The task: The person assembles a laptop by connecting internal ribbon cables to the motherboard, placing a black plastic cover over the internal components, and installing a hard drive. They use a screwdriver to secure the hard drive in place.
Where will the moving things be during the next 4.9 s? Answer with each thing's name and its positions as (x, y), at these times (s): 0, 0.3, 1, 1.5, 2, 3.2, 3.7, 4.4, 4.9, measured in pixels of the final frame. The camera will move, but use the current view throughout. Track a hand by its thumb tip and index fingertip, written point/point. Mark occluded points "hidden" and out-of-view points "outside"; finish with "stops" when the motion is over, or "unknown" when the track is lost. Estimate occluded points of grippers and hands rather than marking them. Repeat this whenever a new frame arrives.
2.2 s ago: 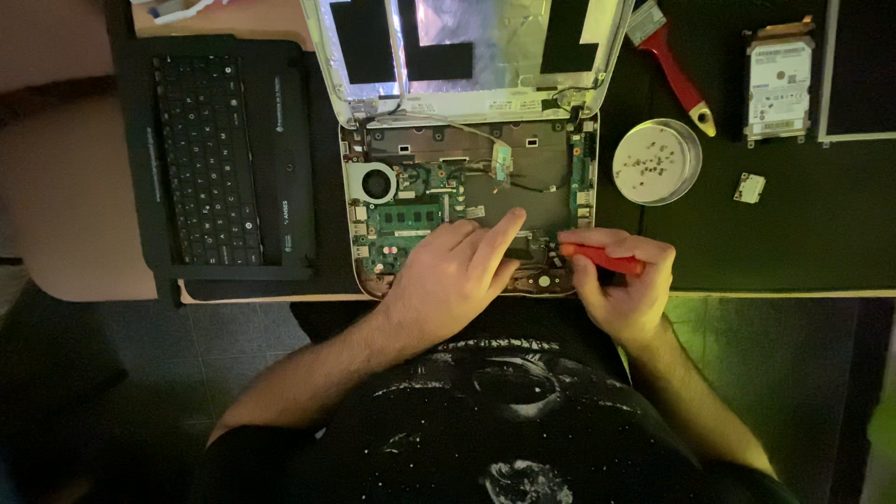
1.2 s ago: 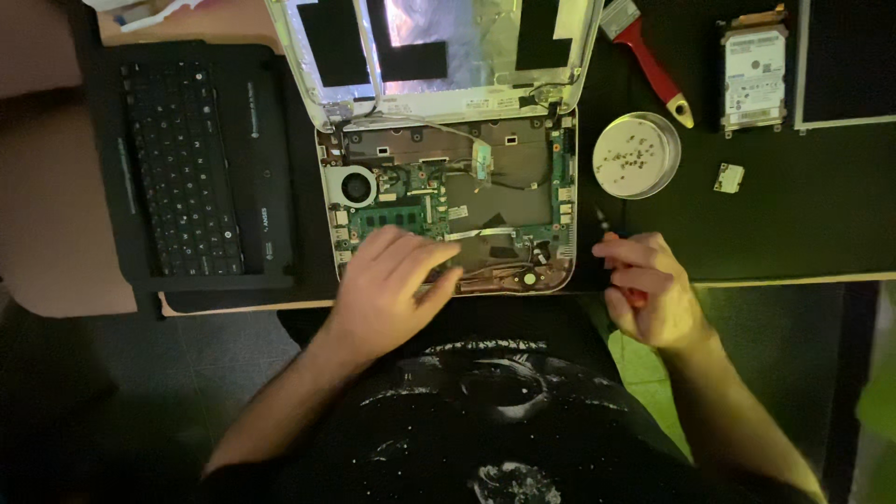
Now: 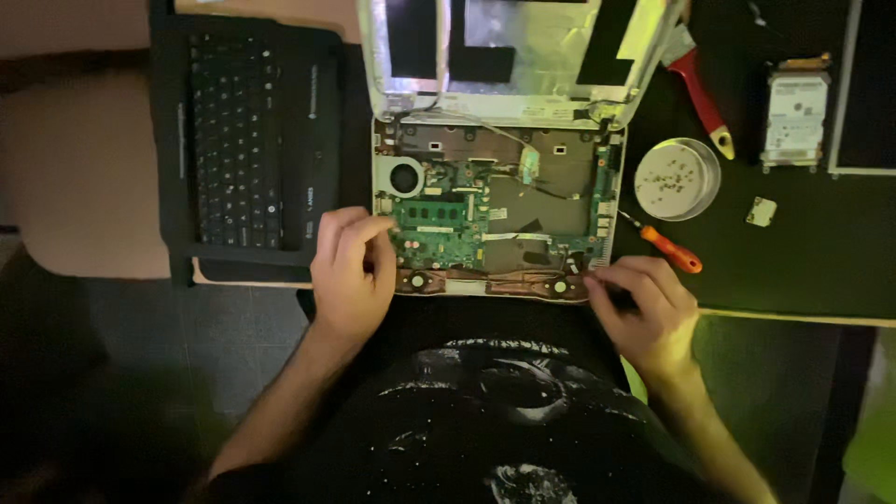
left hand: (376, 224)/(390, 218) (369, 225)/(394, 216) (372, 222)/(393, 212) (361, 224)/(385, 207) (359, 235)/(378, 221) outside outside/(411, 3) outside outside
right hand: (590, 273)/(596, 269) (593, 270)/(601, 272) (597, 263)/(610, 270) (603, 261)/(607, 277) (617, 263)/(609, 276) (717, 42)/(690, 14) outside outside (656, 12)/outside

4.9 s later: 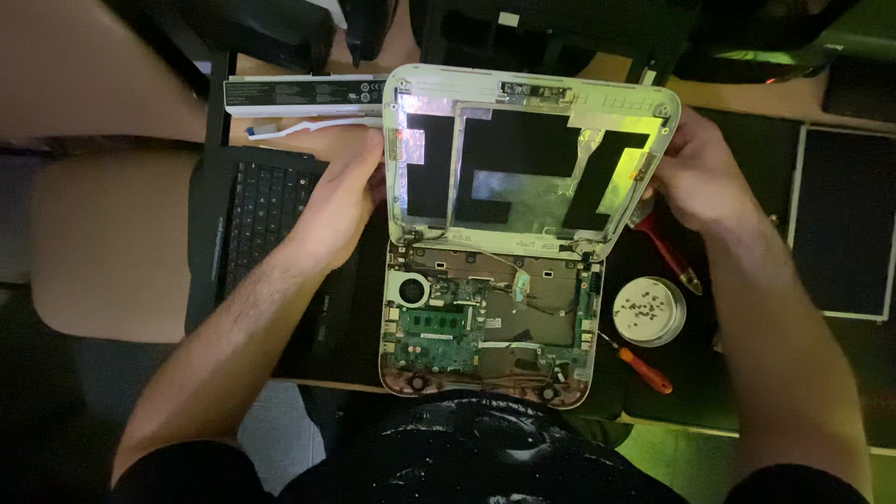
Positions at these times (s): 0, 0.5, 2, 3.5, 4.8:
black plastic laptop cover: (539, 42) (559, 45) (590, 152) (467, 349) (396, 366)
gray display cable with connector: (522, 280) (522, 280) (522, 280) hidden (519, 256)
left hand: (373, 134)/(411, 132) (390, 144)/(420, 135) (429, 206)/(382, 71) (350, 358)/(363, 331) (284, 358)/(305, 339)
right hand: (626, 156)/(621, 121) (650, 158)/(654, 143) (732, 173)/(788, 114) (631, 343)/(608, 332) (514, 278)/(527, 274)

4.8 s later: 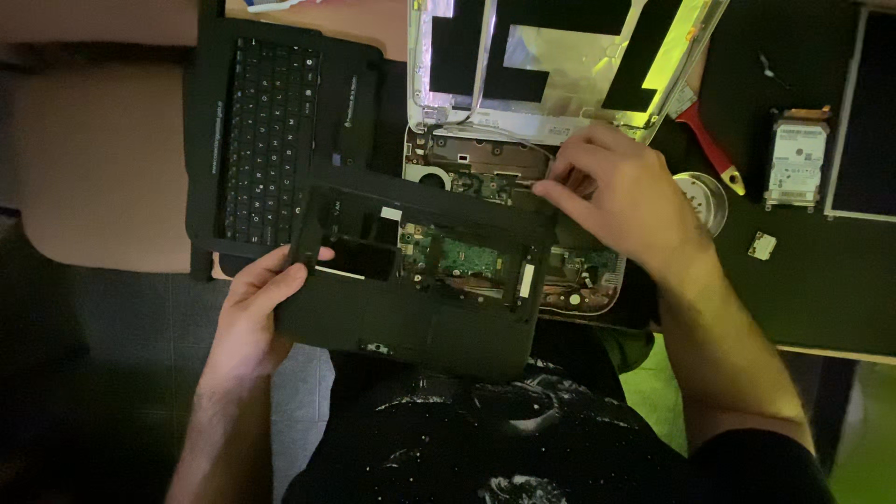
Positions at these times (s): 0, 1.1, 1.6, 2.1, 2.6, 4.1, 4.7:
black plastic laptop cover: (417, 273) (439, 270) (455, 274) (470, 273) (474, 275) (564, 239) (551, 237)
gray display cable with connector: (550, 160) (543, 159) (553, 123) (570, 112) (589, 130) stops
left hand: (302, 267)/(322, 250) (321, 265)/(341, 247) (335, 266)/(361, 252) (352, 263)/(380, 251) (358, 266)/(383, 251) (537, 215)/(537, 224) (533, 206)/(526, 213)
right hand: (542, 188)/(556, 183) (551, 163)/(561, 160) (560, 135)/(564, 125) (569, 129)/(574, 111) (593, 168)/(605, 140) (654, 308)/(666, 252) (636, 299)/(658, 245)

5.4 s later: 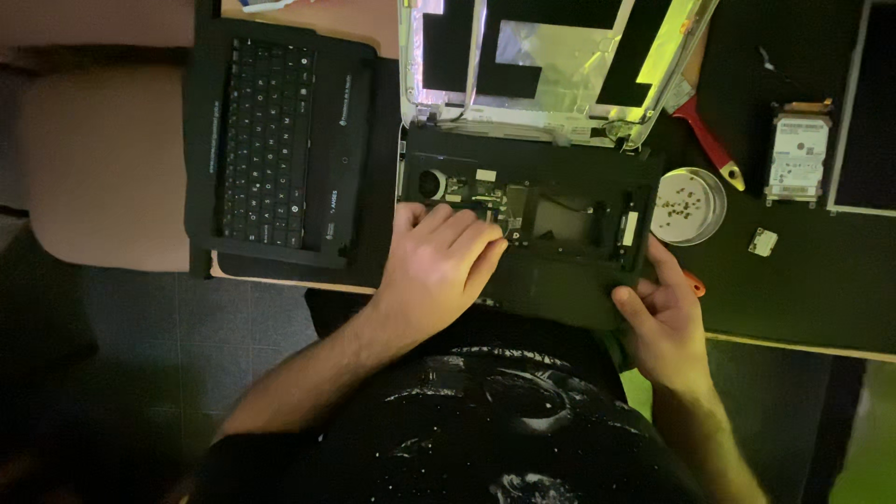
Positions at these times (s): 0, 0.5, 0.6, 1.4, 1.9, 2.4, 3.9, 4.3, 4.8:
black plastic laptop cover: (524, 227) (517, 240) (517, 239) (516, 237) (511, 240) (511, 240) (514, 235) (513, 225) (513, 221)
gray display cable with connector: (557, 134) (557, 134) (557, 134) (557, 134) (535, 132) (540, 134) (541, 190) stops
left hand: (501, 236)/(494, 243) (479, 246)/(470, 257) (476, 247)/(468, 251) (480, 258)/(476, 255) (475, 255)/(473, 258) stops
right hand: (621, 288)/(637, 233) (612, 306)/(648, 244) (611, 305)/(650, 243) (594, 200)/(614, 160) (546, 130)/(562, 138) (556, 131)/(568, 140) (531, 316)/(530, 275) (534, 306)/(535, 268) (536, 297)/(539, 262)

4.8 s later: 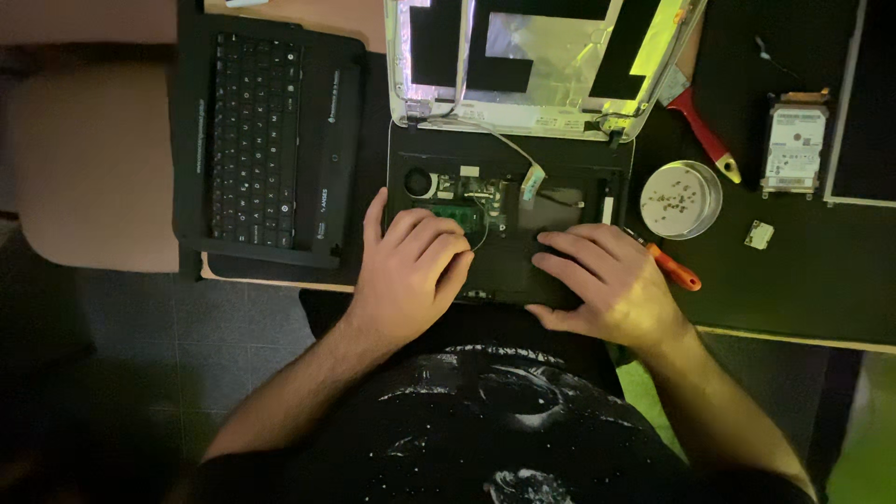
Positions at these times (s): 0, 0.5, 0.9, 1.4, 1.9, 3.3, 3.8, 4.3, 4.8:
black plastic laptop cover: (507, 218) (505, 218) (507, 218) (503, 221) (505, 215) (500, 243) (485, 246) (474, 247) (481, 251)
open white laptop: (512, 140) (512, 140) (512, 140) (512, 140) (517, 137) (507, 162) (489, 165) (474, 170) (483, 174)
left hand: (469, 247)/(465, 251) (472, 252)/(466, 255) (458, 250)/(460, 231) (396, 183)/(383, 113) (403, 175)/(392, 106) (407, 200)/(386, 109) (388, 209)/(360, 123) (380, 213)/(343, 136) (376, 208)/(359, 139)
right hand: (531, 295)/(533, 260) (532, 292)/(533, 259) (531, 302)/(532, 259) (653, 256)/(652, 252) (670, 253)/(672, 259) (616, 280)/(636, 238) (597, 230)/(623, 178) (585, 178)/(584, 138) (609, 173)/(594, 159)

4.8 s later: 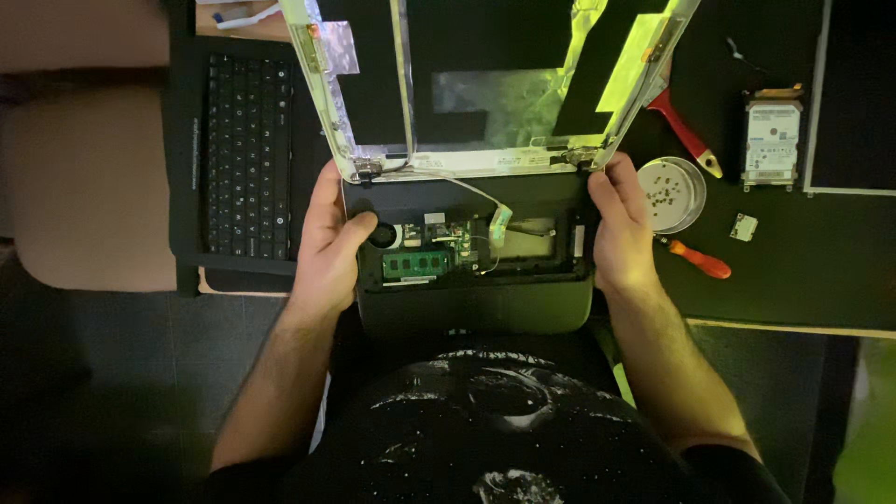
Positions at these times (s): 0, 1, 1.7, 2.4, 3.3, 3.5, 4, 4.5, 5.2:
black plastic laptop cover: (473, 255) (480, 253) (476, 253) (474, 252) (476, 247) (474, 247) (478, 248) (476, 246) (495, 258)
open white laptop: (472, 179) (480, 180) (476, 179) (474, 176) (476, 167) (474, 167) (477, 168) (477, 164) (501, 178)
left hand: (369, 217)/(350, 150) (383, 207)/(358, 148) (375, 205)/(347, 148) (370, 205)/(346, 149) (355, 199)/(365, 162) (356, 212)/(369, 177) (348, 207)/(364, 178) (341, 212)/(368, 195) (376, 249)/(379, 202)
right hand: (594, 174)/(579, 161) (563, 198)/(584, 147) (579, 187)/(582, 148) (585, 192)/(587, 147) (599, 181)/(592, 142) (599, 183)/(591, 146) (595, 204)/(584, 168) (580, 239)/(575, 175) (573, 318)/(583, 238)

